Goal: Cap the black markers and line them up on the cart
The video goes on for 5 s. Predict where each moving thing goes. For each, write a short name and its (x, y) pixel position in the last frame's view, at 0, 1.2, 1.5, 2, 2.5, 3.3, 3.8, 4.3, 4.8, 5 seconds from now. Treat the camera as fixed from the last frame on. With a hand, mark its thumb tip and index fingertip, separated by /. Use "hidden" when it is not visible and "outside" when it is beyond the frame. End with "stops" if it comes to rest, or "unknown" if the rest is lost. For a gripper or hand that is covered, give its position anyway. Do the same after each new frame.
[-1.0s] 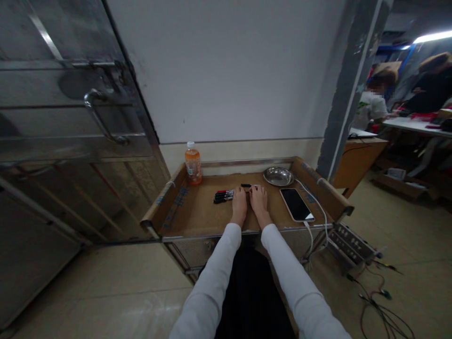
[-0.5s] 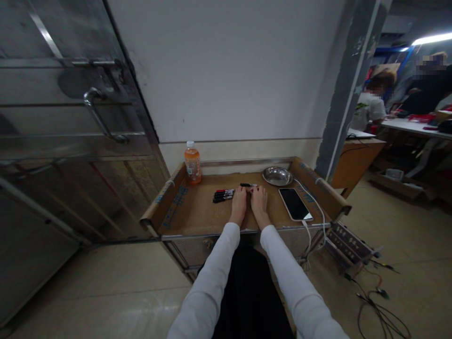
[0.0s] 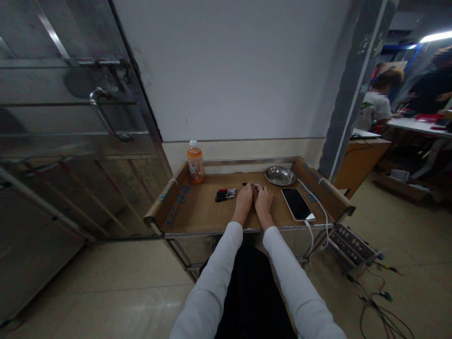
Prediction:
black marker: (251, 185) (244, 192) (233, 191) (229, 196) (224, 200) (224, 200) (224, 200) (235, 198) (245, 195) (246, 193)
left hand: (251, 191)/(252, 185) (248, 194)/(248, 190) (237, 193)/(236, 192) (234, 200)/(229, 195) (245, 200)/(250, 196) (245, 201)/(251, 197) (244, 199)/(248, 198) (234, 199)/(228, 193) (242, 197)/(245, 193) (243, 196)/(243, 188)
right hand: (258, 190)/(257, 188) (256, 195)/(249, 184) (252, 197)/(248, 181) (252, 198)/(251, 193) stops

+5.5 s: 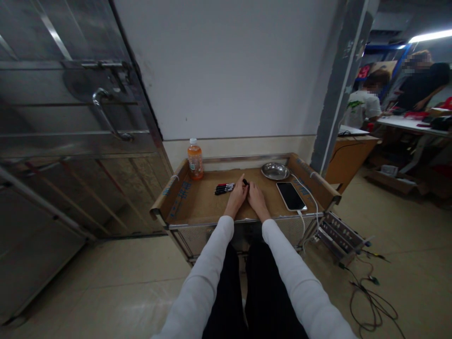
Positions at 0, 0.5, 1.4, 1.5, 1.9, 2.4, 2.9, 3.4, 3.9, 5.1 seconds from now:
black marker: (223, 192) (223, 192) (223, 192) (223, 192) (223, 192) (223, 192) (223, 192) (222, 191) (230, 188) (241, 183)
left hand: (246, 186)/(245, 176) (240, 183)/(240, 178) (238, 190)/(242, 189) (238, 190)/(242, 189) (242, 191)/(246, 189) (240, 188)/(242, 187) (241, 188)/(241, 188) (227, 190)/(227, 188) (232, 190)/(233, 188) (238, 183)/(236, 177)

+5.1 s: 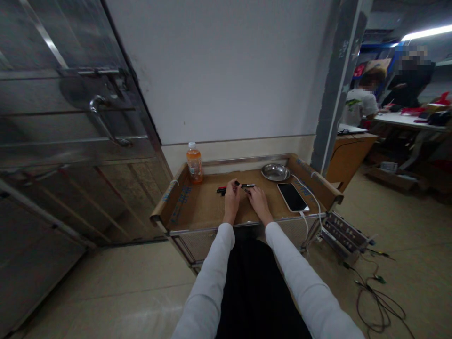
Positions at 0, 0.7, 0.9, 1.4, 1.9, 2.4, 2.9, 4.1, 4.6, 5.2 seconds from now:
black marker: (222, 192) (222, 192) (222, 192) (222, 192) (222, 192) (222, 192) (222, 192) (242, 188) stops
left hand: (239, 186)/(236, 180) (236, 185)/(231, 183) (233, 185)/(230, 184) (243, 192)/(242, 191) (244, 190)/(246, 190) (244, 192)/(246, 191) (240, 189)/(242, 190) (247, 189)/(247, 185) (242, 185)/(237, 181) (232, 184)/(231, 181)

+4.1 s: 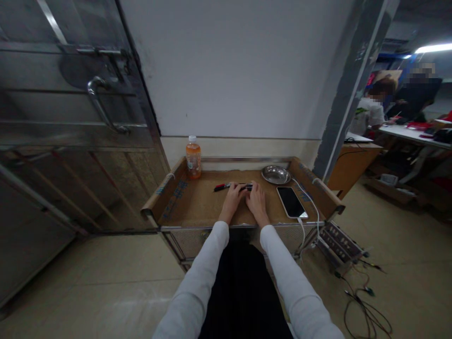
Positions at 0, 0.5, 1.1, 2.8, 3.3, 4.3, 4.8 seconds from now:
left hand: (245, 190)/(246, 185) (240, 185)/(236, 180) (230, 183)/(229, 180) (240, 194)/(242, 195) (242, 192)/(245, 192) (236, 190)/(237, 190) (225, 192)/(223, 189)
right hand: (251, 193)/(251, 185) (246, 193)/(244, 189) (245, 192)/(242, 189) unknown

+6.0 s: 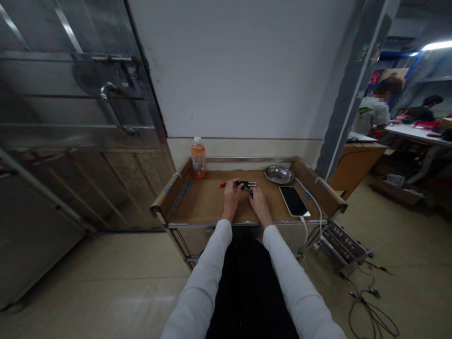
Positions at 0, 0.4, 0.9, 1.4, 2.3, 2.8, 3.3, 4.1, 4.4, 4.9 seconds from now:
red marker: (225, 185) (225, 185) (225, 185) (225, 185) (225, 185) (225, 185) (225, 185) (227, 183) (242, 185) (245, 187)
left hand: (241, 184)/(239, 181) (234, 182)/(233, 180) (231, 181)/(230, 180) (232, 182)/(231, 181) (244, 191)/(244, 190) (246, 193)/(247, 193) (244, 194)/(245, 192) (227, 189)/(228, 187) (235, 186)/(238, 184) (243, 186)/(240, 179)
right hand: (252, 194)/(249, 191) (247, 193)/(245, 191) (247, 192)/(245, 189) (248, 191)/(246, 188) (253, 191)/(251, 189) (253, 193)/(250, 191) (255, 194)/(249, 190) (256, 193)/(252, 192) (255, 194)/(253, 182) (251, 193)/(248, 190)

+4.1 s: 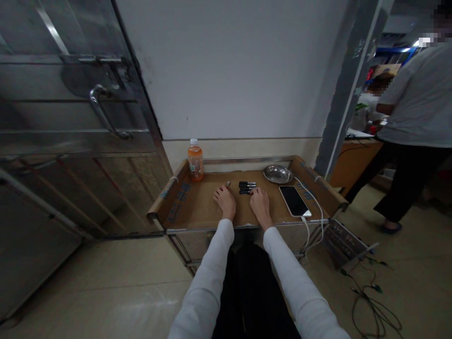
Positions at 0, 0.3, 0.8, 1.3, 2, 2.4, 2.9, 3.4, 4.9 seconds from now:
red marker: (225, 186) (241, 187) (243, 189) (240, 189) (248, 193) stops
left hand: (226, 191)/(226, 189) (234, 187)/(237, 185) (242, 187)/(238, 180) (232, 184)/(232, 182) (244, 197)/(248, 197) (244, 196)/(246, 195) (241, 194)/(245, 192) (245, 195)/(245, 195) (235, 192)/(235, 185)
right hand: (255, 194)/(251, 192) (254, 195)/(252, 182) (250, 194)/(247, 191) (248, 193)/(245, 190) (251, 191)/(248, 184) (250, 192)/(247, 191) (252, 195)/(249, 190) (254, 195)/(252, 194) (261, 194)/(261, 191)

